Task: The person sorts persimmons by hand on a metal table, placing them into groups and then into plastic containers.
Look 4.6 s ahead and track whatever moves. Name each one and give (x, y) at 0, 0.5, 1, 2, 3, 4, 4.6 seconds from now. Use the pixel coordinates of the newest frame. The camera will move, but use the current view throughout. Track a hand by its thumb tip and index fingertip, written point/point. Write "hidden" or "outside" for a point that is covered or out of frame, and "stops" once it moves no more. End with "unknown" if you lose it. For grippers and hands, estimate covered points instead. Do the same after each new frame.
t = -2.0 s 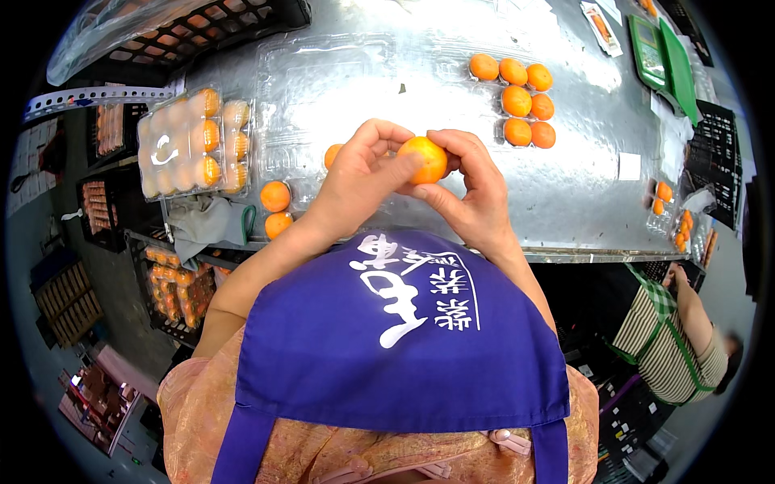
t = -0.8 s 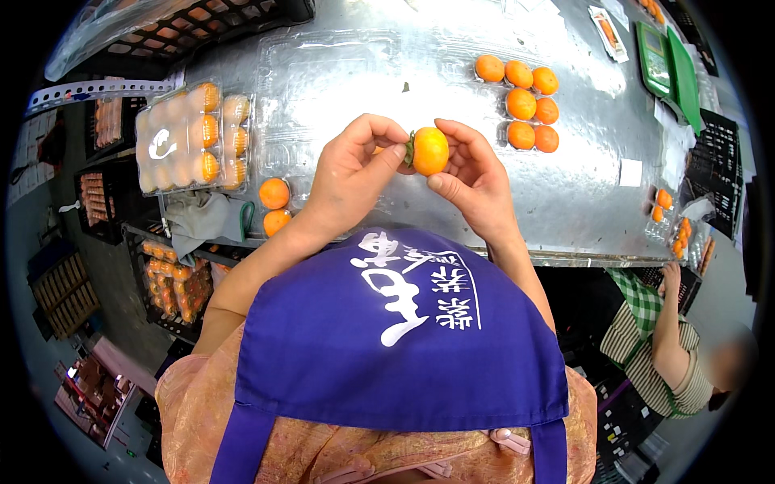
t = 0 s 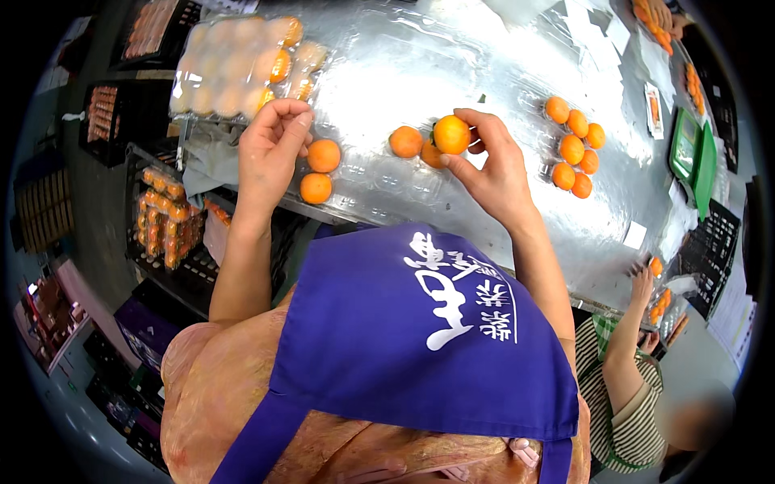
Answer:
orange persimmon: (452, 134) (365, 128) stops
orange persimmon: (323, 155) (323, 155) (328, 152) (328, 158) (473, 194) (472, 196) (485, 184)
left hand: (307, 117)/(312, 109) (297, 149)/(294, 139) (331, 166)/(328, 134) (331, 161)/(330, 138) (452, 151)/(478, 163) (471, 177)/(482, 174) (477, 170)/(490, 152)
right hand: (448, 157)/(458, 117) (378, 138)/(369, 115) (379, 133)/(379, 117) (462, 177)/(462, 161) (465, 214)/(484, 168) (479, 170)/(481, 152) (509, 154)/(488, 152)

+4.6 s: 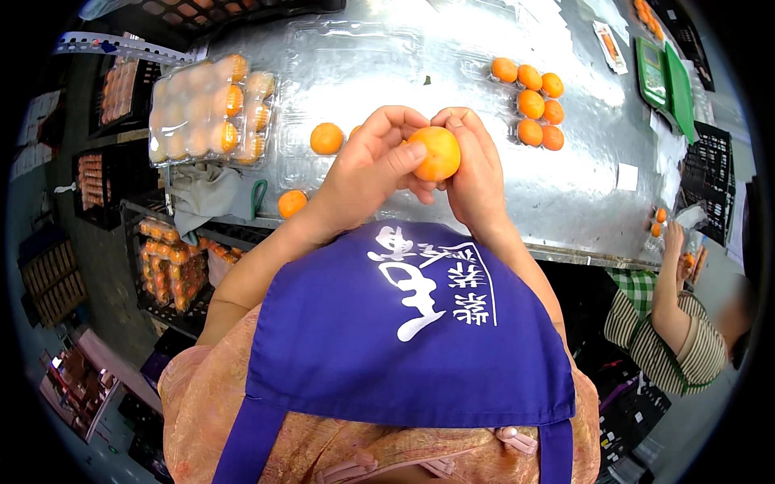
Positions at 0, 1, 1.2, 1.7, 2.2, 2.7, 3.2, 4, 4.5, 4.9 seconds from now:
orange persimmon: (434, 154) (424, 153) (420, 143) (428, 140) (420, 148) (420, 149) (418, 140) (436, 136) stops
left hand: (419, 142)/(431, 124) (395, 108)/(445, 156) (389, 101)/(433, 149) (397, 107)/(417, 134) (401, 110)/(421, 148) (396, 111)/(423, 141) (398, 112)/(420, 116) (413, 140)/(419, 111) (413, 144)/(417, 132) (422, 143)/(417, 119)
right hand: (454, 121)/(433, 125) (446, 121)/(418, 119) (433, 144)/(428, 118) (426, 163)/(433, 122) (416, 166)/(426, 132) (423, 165)/(428, 131) (426, 163)/(435, 129) (427, 165)/(440, 115) (429, 163)/(439, 111) (431, 159)/(440, 114)

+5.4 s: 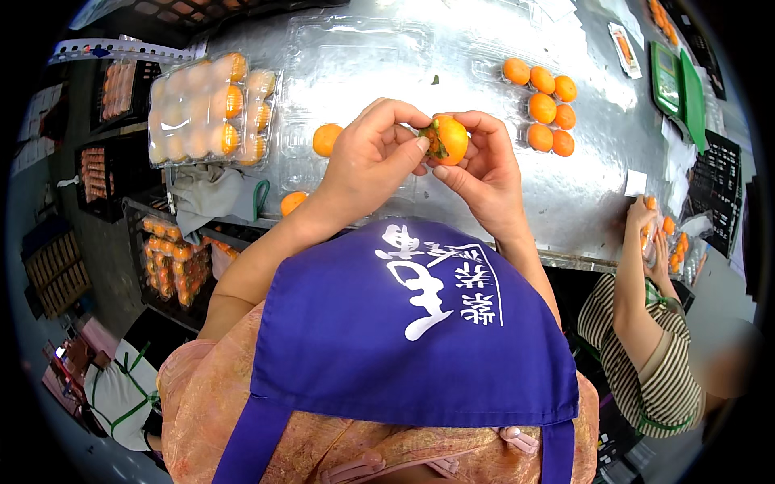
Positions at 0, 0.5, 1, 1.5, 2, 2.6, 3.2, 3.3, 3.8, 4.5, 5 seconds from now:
orange persimmon: (447, 140) (443, 142) (446, 149) (443, 143) (447, 142) (445, 140) (445, 144) (443, 145) (441, 145) (434, 147) (431, 124)
left hand: (421, 140)/(427, 123) (430, 151)/(427, 121) (427, 166)/(441, 144) (426, 165)/(433, 148) (425, 164)/(433, 140) (430, 159)/(432, 122) (435, 172)/(442, 122) (436, 173)/(443, 126) (435, 166)/(443, 122) (438, 167)/(440, 123) (428, 143)/(432, 108)
right hand: (437, 167)/(454, 119) (432, 166)/(448, 120) (471, 132)/(451, 121) (457, 151)/(445, 121) (455, 166)/(453, 115) (440, 164)/(456, 116) (450, 167)/(456, 131) (452, 166)/(460, 131) (456, 159)/(456, 130) (456, 151)/(442, 135) (452, 137)/(441, 120)

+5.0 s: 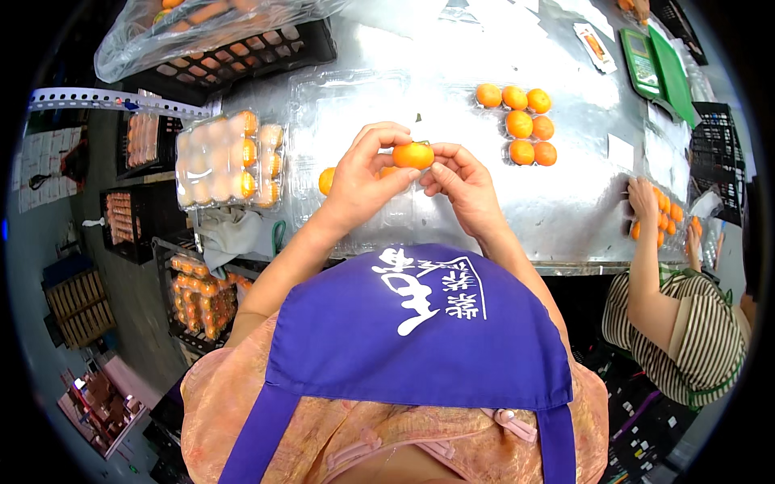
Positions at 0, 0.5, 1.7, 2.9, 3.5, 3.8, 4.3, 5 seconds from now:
orange persimmon: (413, 156) (410, 144) (421, 141) (494, 150) (499, 149) (485, 151) (498, 151) (498, 151)
orange persimmon: (307, 236) (307, 236) (307, 236) (307, 236) (306, 245) (306, 252) (366, 164) (393, 196)
left hand: (411, 173)/(410, 142) (396, 141)/(404, 125) (401, 130)/(412, 129) (357, 166)/(362, 157) (321, 252)/(310, 225) (322, 245)/(318, 235) (340, 144)/(387, 154) (373, 180)/(386, 170)
right hand: (434, 166)/(424, 152) (437, 164)/(429, 148) (428, 170)/(435, 124) (499, 159)/(502, 139) (504, 148)/(505, 129) (485, 162)/(486, 142) (409, 173)/(401, 123) (407, 201)/(404, 161)

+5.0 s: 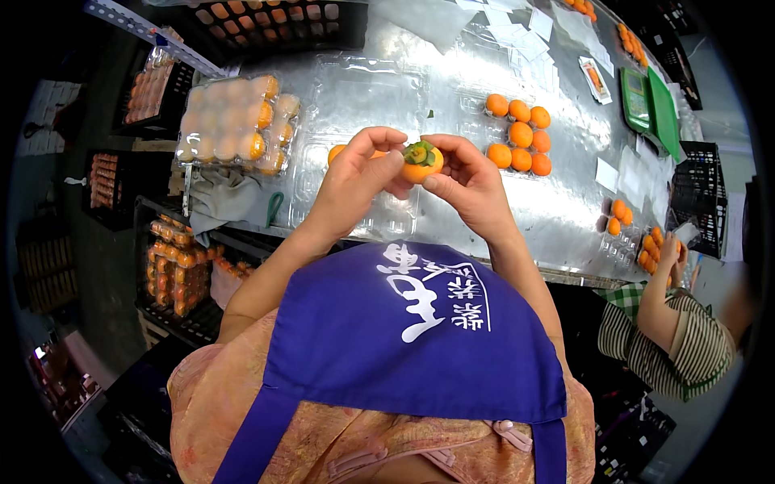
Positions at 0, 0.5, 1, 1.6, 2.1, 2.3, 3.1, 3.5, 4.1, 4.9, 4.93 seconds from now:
orange persimmon: (337, 155) (337, 155) (337, 155) (337, 155) (337, 155) (337, 155) (347, 153) (356, 132) (362, 101) (403, 93) (406, 92)
orange persimmon: (421, 161) (421, 178) (411, 174) (399, 176) (318, 182) (309, 153) (320, 150) (328, 129) (336, 99) (377, 87) (381, 85)
open clear plastic clamshell: (363, 138) (363, 138) (363, 138) (363, 138) (363, 138) (363, 138) (365, 138) (371, 119) (378, 89) (421, 83) (425, 81)
left hand: (396, 151)/(407, 147) (404, 171)/(412, 160) (386, 162)/(406, 160) (396, 186)/(398, 160) (330, 198)/(318, 167) (319, 169)/(304, 143) (326, 170)/(309, 145) (327, 134)/(322, 125) (329, 95)/(326, 93) (366, 82)/(360, 78) (368, 80)/(362, 76)
right hand: (424, 176)/(424, 142) (440, 157)/(424, 162) (430, 166)/(422, 149) (414, 176)/(405, 170) (429, 193)/(424, 184) (437, 188)/(433, 179) (417, 143)/(438, 116) (433, 124)/(456, 90) (426, 92)/(456, 63) (463, 90)/(494, 77) (466, 89)/(496, 76)

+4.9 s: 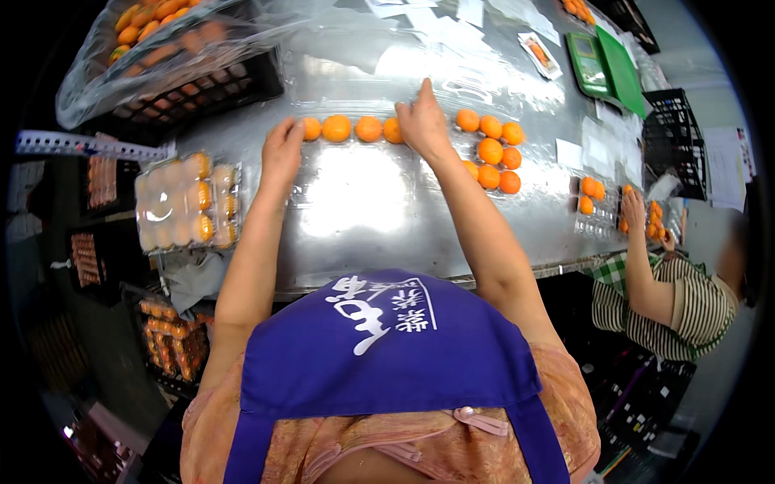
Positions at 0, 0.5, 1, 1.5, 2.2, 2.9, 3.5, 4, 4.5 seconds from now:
orange persimmon: (337, 128) (346, 105) (353, 114) stops
orange persimmon: (310, 128) (318, 104) (324, 113) stops
open clear plastic clamshell: (352, 113) (366, 91) (373, 106) stops
closed clear clamshell full of persimmons: (167, 350) (167, 350) (167, 350) (167, 350) (167, 350) (167, 350) (193, 364) (196, 391) (376, 265)
left hand: (298, 124)/(293, 119) (299, 92)/(297, 88) (238, 270)/(238, 258) (299, 322)/(293, 316) (256, 326)/(228, 308) (234, 339)/(223, 325) (187, 361)/(172, 350) (155, 418)/(138, 409) (304, 238)/(288, 210)
right hand: (399, 106)/(429, 81) (393, 89)/(423, 65) (369, 265)/(359, 246) (403, 280)/(394, 272) (387, 253)/(386, 247) (354, 263)/(356, 258) (352, 265)/(355, 259) (337, 278)/(331, 263) (416, 236)/(405, 224)

